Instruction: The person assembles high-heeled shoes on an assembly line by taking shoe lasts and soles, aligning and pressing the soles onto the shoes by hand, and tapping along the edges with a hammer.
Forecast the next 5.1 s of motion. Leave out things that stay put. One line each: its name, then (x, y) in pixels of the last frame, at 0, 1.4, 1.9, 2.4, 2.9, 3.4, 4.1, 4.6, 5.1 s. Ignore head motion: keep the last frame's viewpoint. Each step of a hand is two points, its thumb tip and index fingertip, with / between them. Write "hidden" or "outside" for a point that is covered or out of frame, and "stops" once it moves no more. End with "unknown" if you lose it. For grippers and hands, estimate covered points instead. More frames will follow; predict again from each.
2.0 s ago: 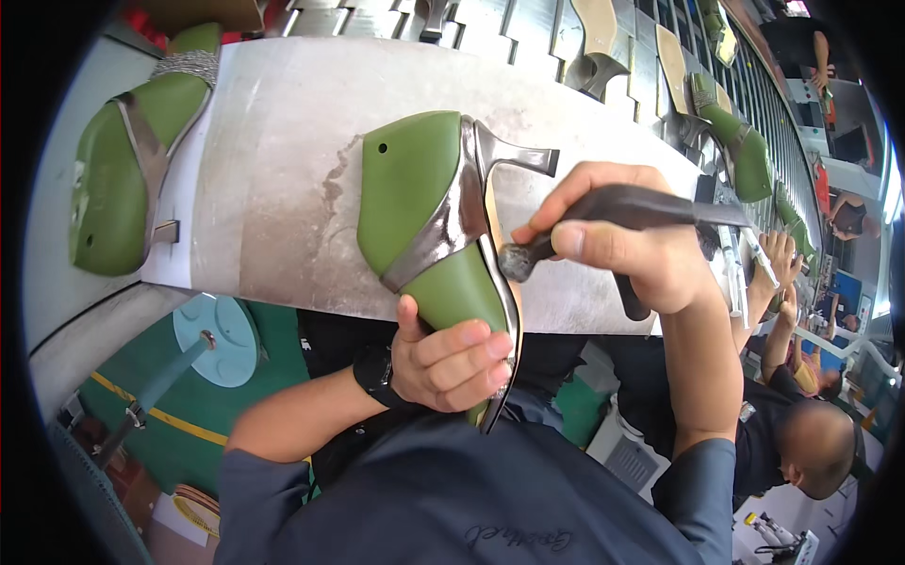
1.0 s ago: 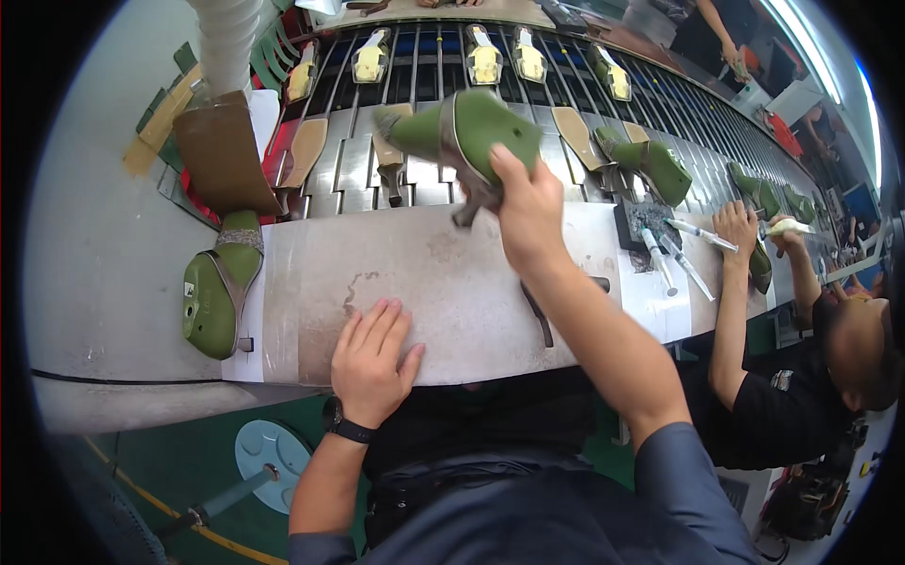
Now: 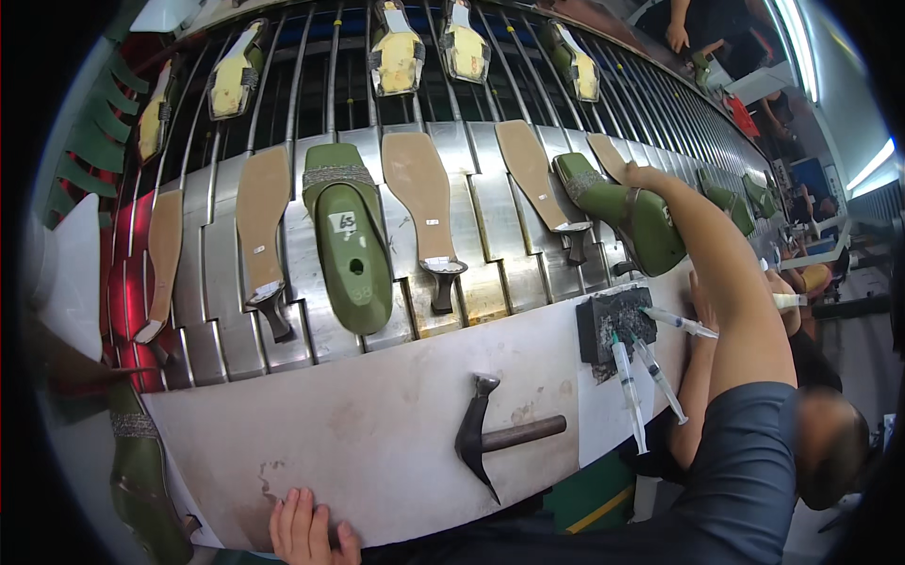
green last with silver and glitter straps: (573, 64) (299, 464) (274, 547) (228, 530) (224, 533) (231, 535) outside outside hidden
tan sole with silver heel: (614, 161) (485, 349) (352, 443) (350, 458) (354, 444) (437, 506) outside outside outside
left hand: (339, 522)/(323, 506) (340, 516)/(331, 530) (307, 546)/(249, 553) outside/(190, 496) outside/(197, 496) outside/(208, 504) unknown
right hand: (617, 177)/(631, 178) (451, 494)/(413, 453) (349, 501)/(337, 501) (396, 508)/(368, 508) (378, 515)/(386, 505) (512, 529)/(469, 525) outside outside outside

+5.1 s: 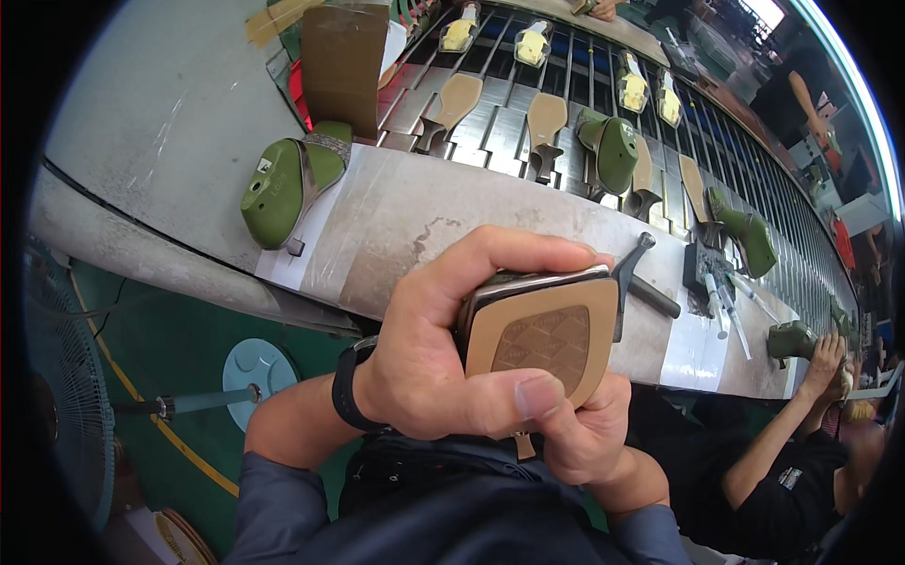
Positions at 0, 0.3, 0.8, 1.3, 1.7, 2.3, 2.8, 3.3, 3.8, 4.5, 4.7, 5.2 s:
green last with silver and glitter straps: (488, 304) (478, 306) (488, 298) (482, 304) (421, 317) (474, 257) (473, 248) (403, 277) (407, 273) (450, 250) (431, 257) (444, 213)
tan sole with silver heel: (537, 360) (533, 368) (546, 347) (502, 373) (466, 398) (542, 262) (541, 243) (381, 340) (365, 329) (501, 241) (461, 235) (408, 231)
left hand: (543, 398)/(569, 250) (537, 346)/(565, 255) (545, 356)/(577, 238) (460, 287)/(523, 270) (466, 331)/(436, 301) (473, 114)/(536, 120) (495, 171)/(535, 118) (349, 203)/(396, 216) (371, 215)/(370, 211) (469, 104)/(505, 96) (440, 88)/(483, 90) (339, 113)/(416, 106)
right hand: (526, 387)/(502, 375) (513, 388)/(497, 400) (539, 369)/(509, 375) (491, 393)/(490, 410) (432, 421)/(445, 430) (569, 262)/(528, 259) (567, 244)/(529, 254) (396, 369)/(428, 381) (383, 354)/(428, 382) (518, 247)/(488, 274) (472, 245)/(452, 276) (423, 246)/(429, 286)

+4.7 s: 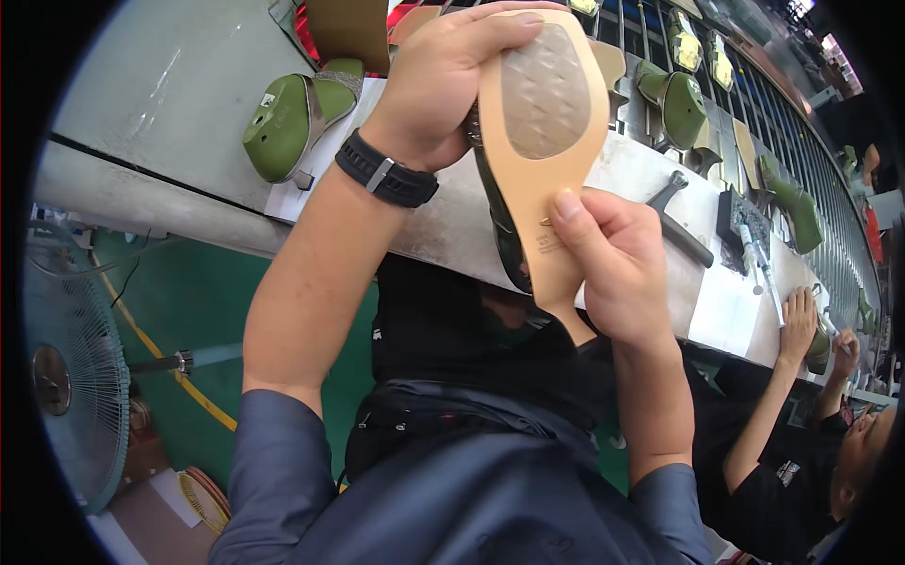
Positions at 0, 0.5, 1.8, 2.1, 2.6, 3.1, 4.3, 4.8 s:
green last with silver and glitter straps: (502, 198) (513, 148) (505, 249) (503, 243) (499, 243) (503, 218) (525, 227) (524, 224)
tan sole with silver heel: (544, 177) (477, 167) (532, 283) (530, 270) (525, 260) (542, 221) (566, 237) (565, 233)
left hand: (521, 10)/(568, 19) (390, 31)/(480, 28) (540, 207)/(547, 172) (511, 140)/(557, 170) (515, 133)/(557, 176) (566, 103)/(575, 127) (583, 109)/(581, 132) (582, 113)/(579, 135)
right hand: (559, 189)/(529, 221) (497, 185)/(497, 230) (548, 300)/(575, 228) (549, 251)/(551, 217) (547, 240)/(548, 201) (559, 155)/(571, 138) (555, 163)/(561, 156) (554, 171)/(554, 170)

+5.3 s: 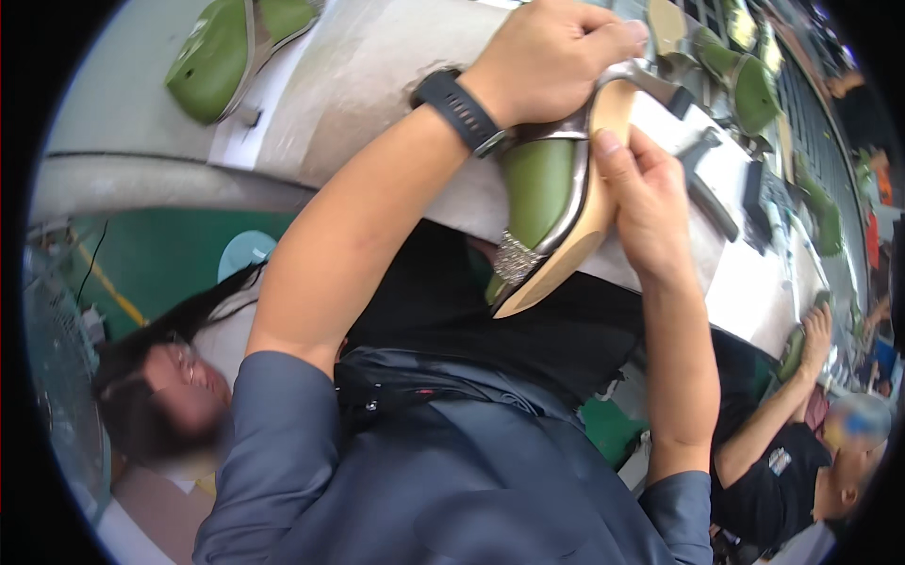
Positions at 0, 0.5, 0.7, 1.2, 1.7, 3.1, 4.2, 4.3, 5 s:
green last with silver and glitter straps: (544, 177) (539, 163) (550, 159) (541, 168) (539, 160) (538, 163) (539, 150) stops
tan sole with silver heel: (597, 191) (592, 184) (603, 186) (594, 186) (588, 177) (541, 203) (537, 202) (536, 202) (547, 197)
left hand: (637, 38)/(627, 62) (641, 36)/(631, 58) (645, 40)/(629, 59) (634, 37)/(618, 57) outside/(571, 14) (507, 206)/(489, 183) (511, 208)/(503, 199) (509, 207)/(501, 201) (517, 201)/(506, 190)
right hand: (595, 129)/(578, 124) (595, 118)/(569, 125) (608, 116)/(578, 116) (598, 185)/(585, 128) (582, 115)/(570, 121) (551, 194)/(580, 183) (550, 198)/(578, 190) (553, 196)/(580, 188) (559, 190)/(583, 181)

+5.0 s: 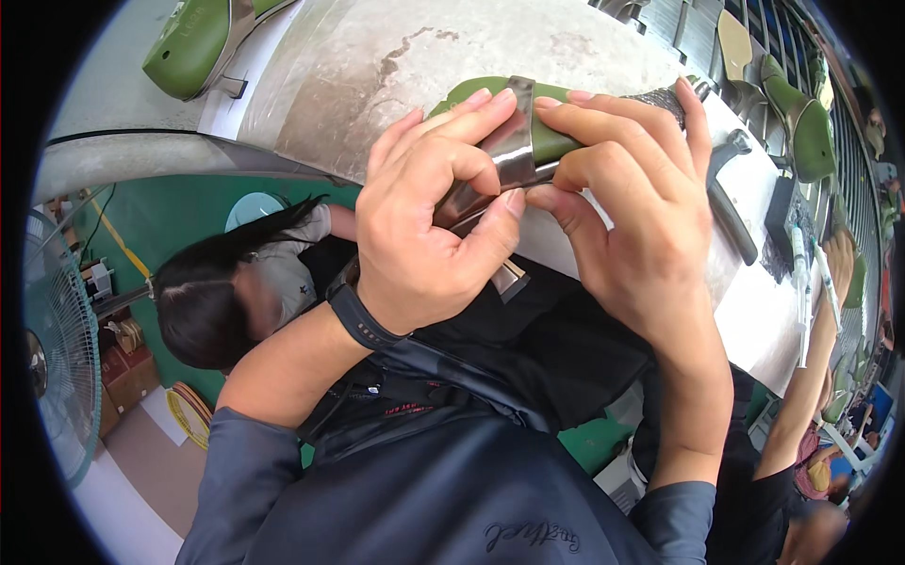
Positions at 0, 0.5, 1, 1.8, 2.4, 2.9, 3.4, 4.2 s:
dark cobbler's hammer: (721, 191) (721, 191) (721, 191) (777, 245) (759, 224) (593, 343) (597, 339) (749, 284)
green last with silver and glitter straps: (534, 134) (561, 136) (571, 120) (610, 153) (601, 161) (601, 156) (566, 159) (578, 156)
tan sole with silver heel: (534, 191) (573, 186) (590, 165) (636, 181) (625, 182) (624, 188) (578, 208) (602, 195)
left hand: (501, 191)/(488, 178) (538, 184)/(535, 117) (554, 168)/(546, 89) (597, 200)/(675, 84) (587, 204)/(662, 84) (590, 201)/(664, 74) (574, 131)/(585, 101) (612, 201)/(600, 74)
right hand: (550, 183)/(577, 176) (589, 188)/(611, 92) (653, 144)/(697, 83) (752, 200)/(742, 160) (718, 182)/(713, 152) (567, 270)/(616, 229) (552, 279)/(602, 232) (730, 233)/(721, 195)

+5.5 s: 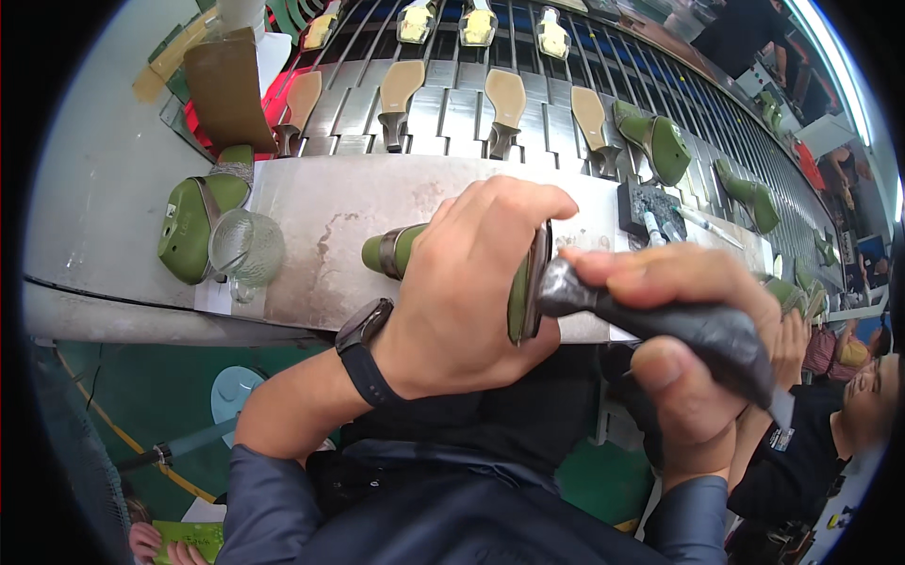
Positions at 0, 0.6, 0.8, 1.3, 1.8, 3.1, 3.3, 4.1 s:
dark cobbler's hammer: (679, 322) (543, 358) (544, 339) (539, 292) (515, 361) (485, 188) (484, 181) (542, 284)
green last with silver and glitter straps: (460, 268) (411, 261) (410, 261) (414, 261) (412, 262) (417, 265) (411, 264) (401, 261)
tan sole with silver heel: (542, 282) (455, 265) (454, 265) (455, 256) (452, 257) (462, 261) (455, 263) (439, 255)
left hand: (548, 297)/(569, 196) (485, 352)/(427, 296) (476, 340)/(434, 297) (464, 331)/(446, 305) (452, 323)/(447, 302) (462, 344)/(456, 330) (459, 339)/(451, 325) (452, 321)/(432, 293)
right hand: (655, 368)/(635, 270) (516, 346)/(504, 327) (525, 326)/(505, 312) (507, 309)/(497, 281) (472, 378)/(470, 337) (450, 190)/(456, 196) (444, 193)/(450, 205) (494, 287)/(495, 267)

